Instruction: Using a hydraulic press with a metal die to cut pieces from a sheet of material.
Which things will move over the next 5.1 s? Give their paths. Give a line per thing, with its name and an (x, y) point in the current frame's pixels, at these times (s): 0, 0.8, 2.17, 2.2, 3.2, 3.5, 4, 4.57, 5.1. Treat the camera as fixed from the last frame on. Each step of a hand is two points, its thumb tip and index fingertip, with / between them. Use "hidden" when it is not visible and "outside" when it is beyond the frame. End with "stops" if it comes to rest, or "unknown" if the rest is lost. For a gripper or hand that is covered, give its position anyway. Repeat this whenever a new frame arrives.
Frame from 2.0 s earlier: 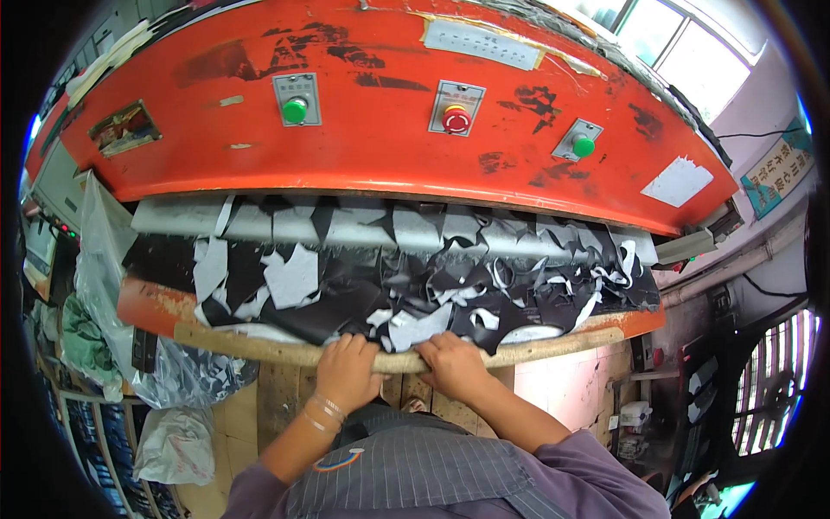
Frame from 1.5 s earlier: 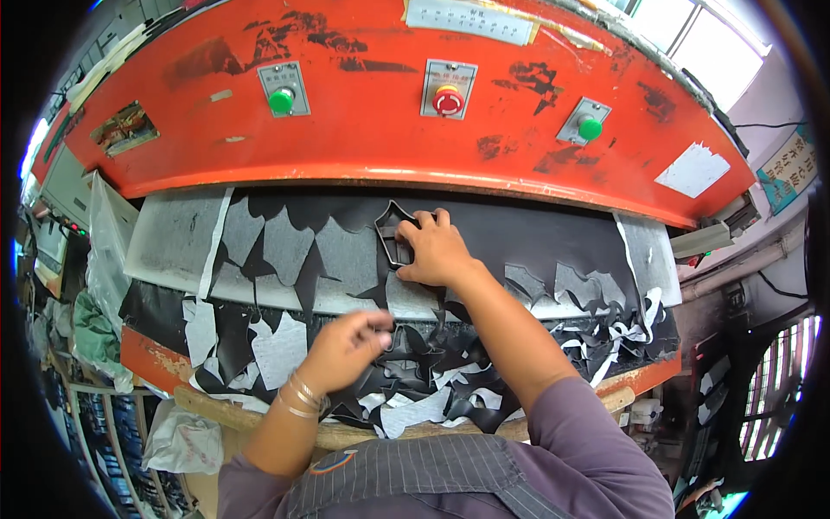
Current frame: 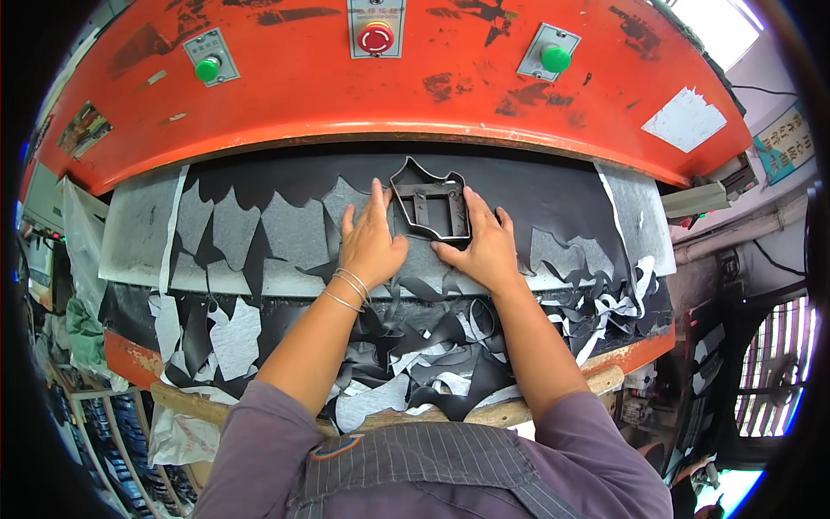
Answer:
metal cutting die: (431, 204) (440, 222) hidden hidden (431, 218) (475, 353) (492, 242) (500, 206) (498, 204)
sliding press table with wooden handle: (396, 296) (396, 296) (368, 331) (371, 331) (423, 297) stops
left hand: (395, 239)/(372, 181) (405, 247)/(379, 196) (388, 455)/(382, 439) (395, 459)/(391, 441) (432, 323)/(411, 281) (479, 376)/(440, 297) (390, 374)/(353, 326) (462, 226)/(443, 178) (453, 222)/(433, 177)
right hand: (439, 248)/(471, 192) (447, 254)/(465, 232) (415, 457)/(413, 427) (415, 459)/(414, 431) (443, 271)/(438, 225) (501, 398)/(469, 337) (501, 292)/(495, 236) (508, 248)/(532, 188) (506, 257)/(534, 191)

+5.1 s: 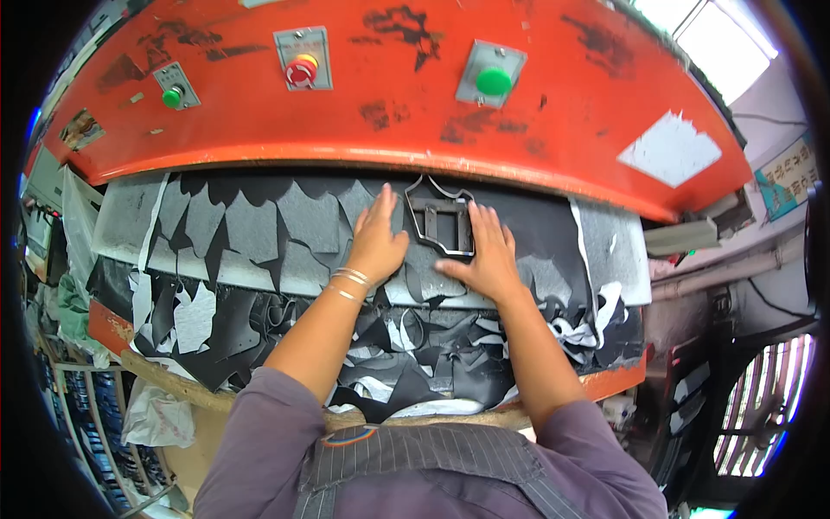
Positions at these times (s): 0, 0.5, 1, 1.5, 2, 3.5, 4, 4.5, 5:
metal cutting die: (440, 218) hidden hidden hidden hidden (492, 232) (494, 227) (489, 228) hidden
sliding press table with wooden handle: (376, 292) (376, 292) (331, 307) (305, 245) (274, 278) (371, 294) stops
left hand: (392, 231)/(378, 187) (123, 170)/(135, 182) (423, 445)/(411, 430) (480, 413)/(464, 400) (476, 411)/(482, 400) (457, 258)/(448, 215) (459, 253)/(454, 222) (449, 253)/(447, 228) (152, 229)/(121, 219)
right hand: (440, 269)/(479, 208) (495, 189)/(531, 176) (443, 443)/(444, 423) (502, 374)/(503, 350) (470, 288)/(477, 236) (501, 276)/(505, 232) (507, 273)/(507, 237) (503, 277)/(504, 234) (466, 253)/(510, 220)

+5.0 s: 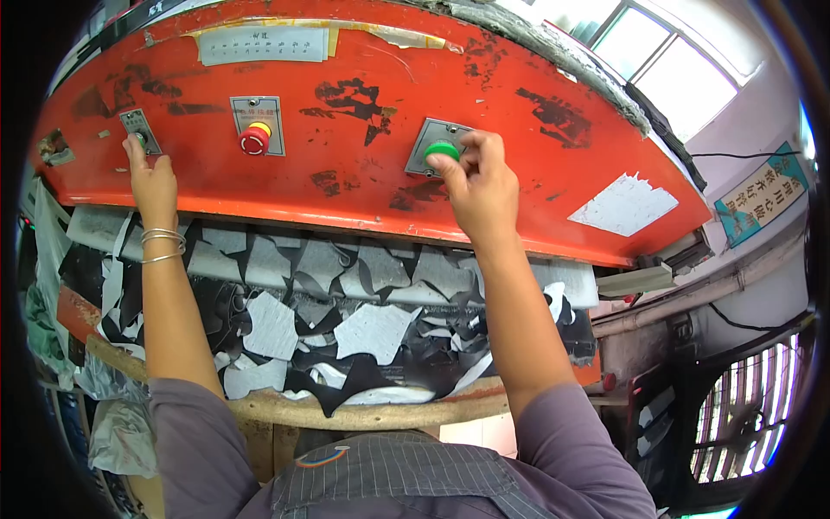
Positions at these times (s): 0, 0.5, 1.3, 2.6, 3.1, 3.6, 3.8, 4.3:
metal cutting die: hidden hidden (448, 209) (486, 316) (503, 350) (499, 231) (502, 229) (506, 228)
sliding press table with wooden handle: (331, 311) (338, 313) (357, 302) stops
left hand: (146, 157)/(120, 143) (391, 431)/(388, 419) (435, 312)/(434, 304) (464, 331)/(470, 320) (361, 356)/(343, 349) (349, 320)/(327, 291) (449, 269)/(435, 247) (479, 257)/(476, 218)
right hand: (432, 172)/(468, 147) (430, 442)/(433, 412) (445, 238)/(449, 209) (499, 343)/(482, 320) (488, 335)/(479, 333) (516, 236)/(518, 239) (519, 235)/(521, 233) (506, 266)/(529, 235)

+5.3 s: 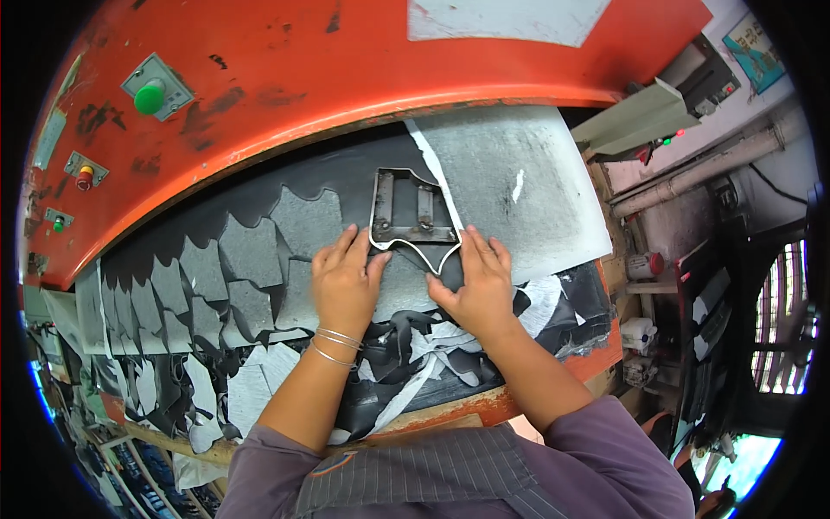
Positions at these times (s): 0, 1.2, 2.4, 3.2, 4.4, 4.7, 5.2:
metal cutting die: (414, 217) hidden (300, 459) hidden hidden hidden hidden
cut leather piece with white back: (283, 363) (283, 363) (252, 393) (400, 455) (127, 374) (127, 377) (151, 378)
cut leather piece with white back: (249, 389) (249, 389) (249, 389) (249, 389) (266, 404) (207, 396) (227, 397)
left hand: (386, 258)/(365, 232) (183, 409)/(178, 399) (255, 424)/(261, 425) (366, 466)/(363, 453) (124, 385)/(123, 385) (128, 388)/(118, 384) (141, 389)/(138, 380)
right hand: (435, 279)/(466, 234) (303, 460)/(312, 437) (410, 277)/(413, 208) (414, 442)/(406, 420) (286, 433)/(277, 414) (218, 426)/(217, 414) (223, 408)/(223, 389)

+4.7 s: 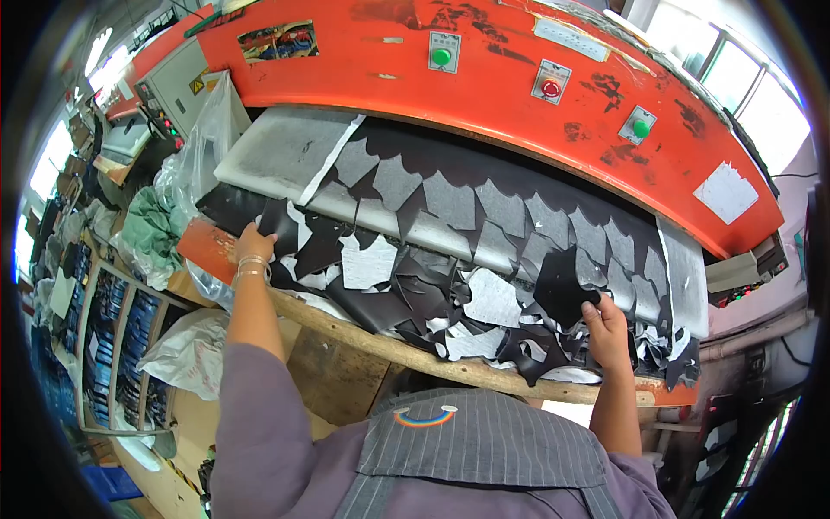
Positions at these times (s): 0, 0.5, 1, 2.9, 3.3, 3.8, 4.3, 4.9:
black leather sheet: (486, 188) (486, 188) (486, 188) (486, 188) (486, 188) (501, 206) (520, 203) (535, 219)
cut leather piece with white back: (367, 262) (367, 262) (332, 253) hidden hidden hidden hidden hidden
cut leather piece with white back: (493, 298) (486, 287) (371, 256) hidden hidden hidden hidden hidden
cut leather piece with white back: (276, 227) (330, 251) (319, 237) hidden hidden hidden hidden hidden
cut leather piece with white back: (564, 285) (497, 311) (375, 262) hidden hidden hidden hidden hidden
left hand: (276, 237)/(257, 224) (323, 250)/(311, 240) (324, 253)/(314, 245) (303, 503)/(286, 508) (301, 293)/(299, 291) (386, 168)/(365, 157) (359, 172)/(348, 172) (335, 195)/(325, 190)
right hand: (583, 307)/(578, 299) (512, 314)/(525, 297) (392, 255)/(404, 252) (368, 417)/(362, 398) (590, 202)/(589, 191) (643, 282)/(647, 280) (641, 286)/(649, 282) (660, 325)/(668, 324)

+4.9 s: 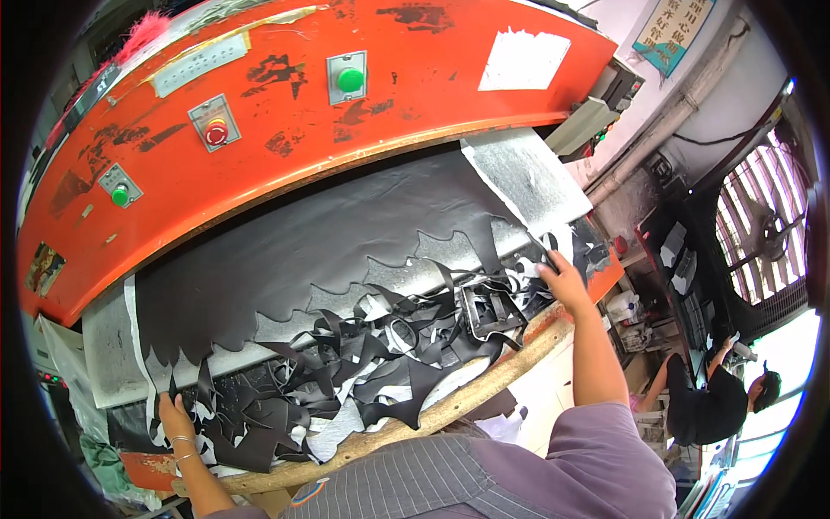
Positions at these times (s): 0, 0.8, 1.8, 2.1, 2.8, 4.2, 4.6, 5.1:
metal cutting die: (490, 309) (529, 322) (183, 326) (185, 324) (188, 339) (188, 339) (175, 321) (197, 440)
black leather sheet: (337, 259) (292, 284) stops
sliding press table with wooden handle: (357, 331) (357, 331) (357, 331) (357, 331) (357, 331) (191, 453) (151, 418) (151, 418)
left hand: (176, 395)/(168, 395) (239, 440)/(230, 417) (162, 362)/(143, 339) (162, 366)/(145, 344) (146, 376)/(131, 359) (227, 487)/(227, 490) (180, 445)/(184, 439) (155, 442)/(162, 423)
right hand: (546, 263)/(557, 248) (562, 326)/(571, 322) (172, 362)/(173, 330) (183, 375)/(173, 337) (184, 370)/(170, 317) (176, 426)/(164, 391) (169, 362)/(161, 338) (192, 475)/(177, 448)

